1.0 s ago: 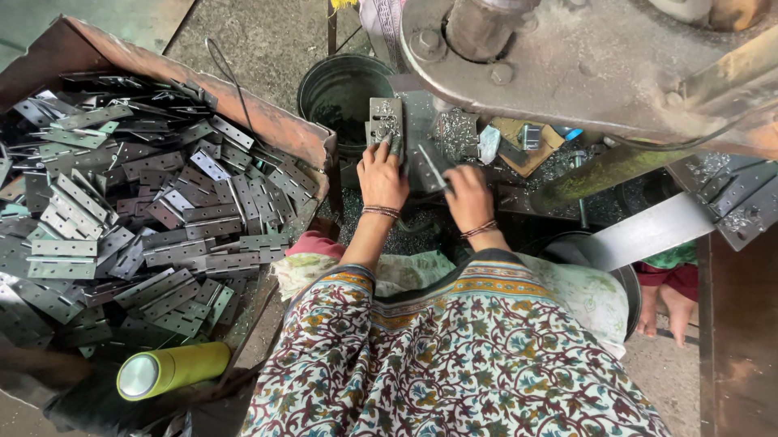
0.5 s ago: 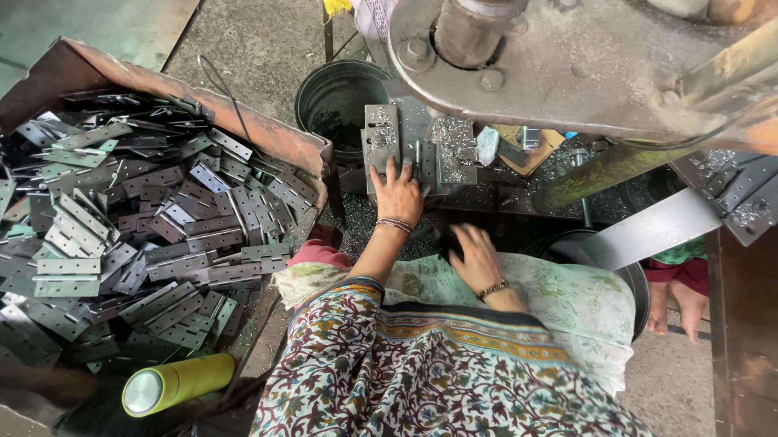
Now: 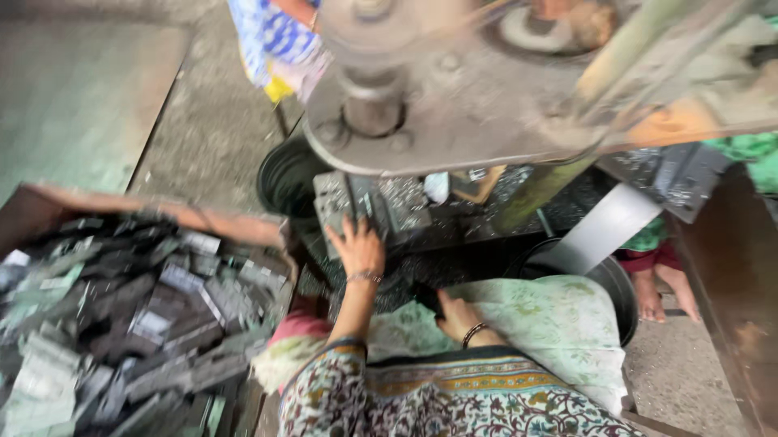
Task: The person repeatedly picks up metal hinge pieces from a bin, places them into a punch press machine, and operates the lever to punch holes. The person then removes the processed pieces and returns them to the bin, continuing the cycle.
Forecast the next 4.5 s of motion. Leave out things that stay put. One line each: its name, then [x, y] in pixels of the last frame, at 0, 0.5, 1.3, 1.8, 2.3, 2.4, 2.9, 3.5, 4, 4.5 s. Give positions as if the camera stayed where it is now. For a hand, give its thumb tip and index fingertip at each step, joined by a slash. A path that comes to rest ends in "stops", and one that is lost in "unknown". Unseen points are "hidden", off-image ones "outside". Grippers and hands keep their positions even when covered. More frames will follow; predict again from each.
steel hinge piece: [370, 211] [369, 206] [366, 202] [358, 209] [359, 209] [357, 206] [357, 206] [365, 200] [364, 194] [362, 201]
left hand: [374, 239]/[369, 234] [377, 230]/[368, 232] [376, 232]/[369, 231] [361, 234]/[357, 224] [362, 233]/[355, 225] [363, 229]/[356, 226] [367, 235]/[360, 225] [372, 220]/[364, 221] [373, 224]/[364, 225] [372, 220]/[359, 220]

